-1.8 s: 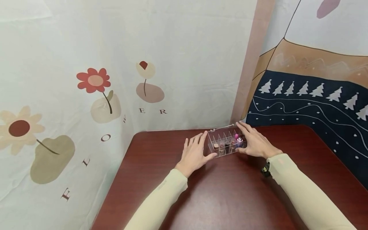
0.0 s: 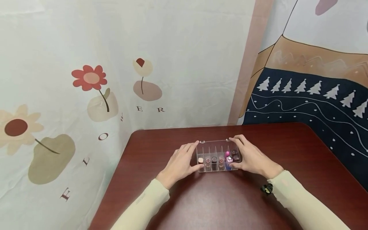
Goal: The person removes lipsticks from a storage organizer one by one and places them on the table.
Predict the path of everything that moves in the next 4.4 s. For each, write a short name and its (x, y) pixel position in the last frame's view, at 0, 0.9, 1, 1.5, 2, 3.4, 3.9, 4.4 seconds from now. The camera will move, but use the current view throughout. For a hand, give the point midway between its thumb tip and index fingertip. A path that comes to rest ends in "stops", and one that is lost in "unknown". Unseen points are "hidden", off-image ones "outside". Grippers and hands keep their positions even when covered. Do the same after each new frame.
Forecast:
clear plastic lipstick organizer: (217, 157) (216, 166) stops
brown lipstick with square gold top: (201, 164) (198, 173) (198, 173) (197, 174) (197, 174) (195, 166) (186, 159) (184, 161)
rose lipstick with clear cap: (208, 164) (205, 173) stops
black lipstick: (214, 164) (212, 173) stops
left hand: (196, 154) (193, 163) (193, 163) (193, 165) (194, 172) (189, 162) (181, 154) (179, 156)
right hand: (225, 152) (224, 163) stops

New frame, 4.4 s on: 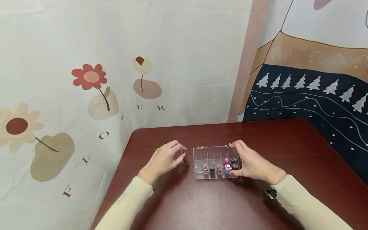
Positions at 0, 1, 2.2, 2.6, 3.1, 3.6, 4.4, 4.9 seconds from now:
rose lipstick with clear cap: (205, 171) (205, 171) (205, 171) (205, 171) (205, 170) (206, 170) (205, 168) (200, 162)
left hand: (180, 153) (181, 155) (199, 164) (202, 167) (202, 168) (202, 167) (199, 161) (196, 156)

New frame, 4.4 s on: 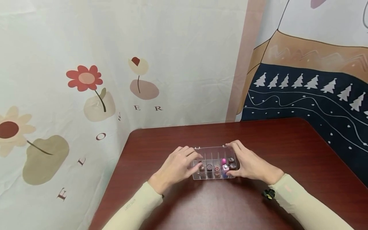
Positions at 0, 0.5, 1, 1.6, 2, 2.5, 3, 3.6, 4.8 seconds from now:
rose lipstick with clear cap: (202, 169) (197, 163) (188, 159) (179, 159) (175, 158) stops
left hand: (196, 162) (193, 157) (182, 154) (172, 154) (169, 155) (167, 155) (169, 156) (170, 155) (176, 155)

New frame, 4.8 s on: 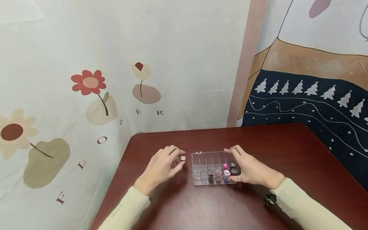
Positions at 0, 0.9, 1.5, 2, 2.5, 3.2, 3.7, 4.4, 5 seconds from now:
black lipstick: (210, 176) (210, 176) (210, 176) (210, 176) (210, 175) (210, 174) (210, 173) (208, 171) (204, 170)
left hand: (178, 158) (202, 169) (208, 174) (208, 173) (207, 173) (206, 172) (207, 170) (204, 169) (199, 167)

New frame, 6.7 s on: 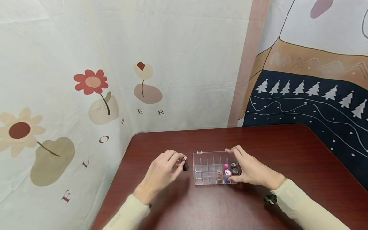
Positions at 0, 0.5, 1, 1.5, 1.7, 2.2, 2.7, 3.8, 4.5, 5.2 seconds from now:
black lipstick: (183, 165) (177, 165) (173, 164) (171, 163) stops
left hand: (177, 160) (170, 160) (167, 159) (164, 159) (163, 159) (162, 159) (163, 159) (165, 158) (168, 156) (179, 159)

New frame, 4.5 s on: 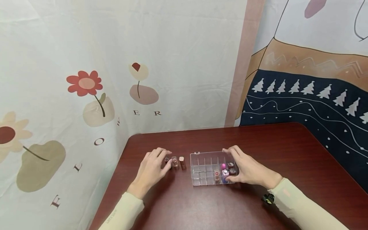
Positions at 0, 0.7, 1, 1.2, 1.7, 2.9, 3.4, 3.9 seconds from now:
left hand: (165, 157) (177, 160) (183, 162) (188, 163) (199, 166) (214, 173) stops

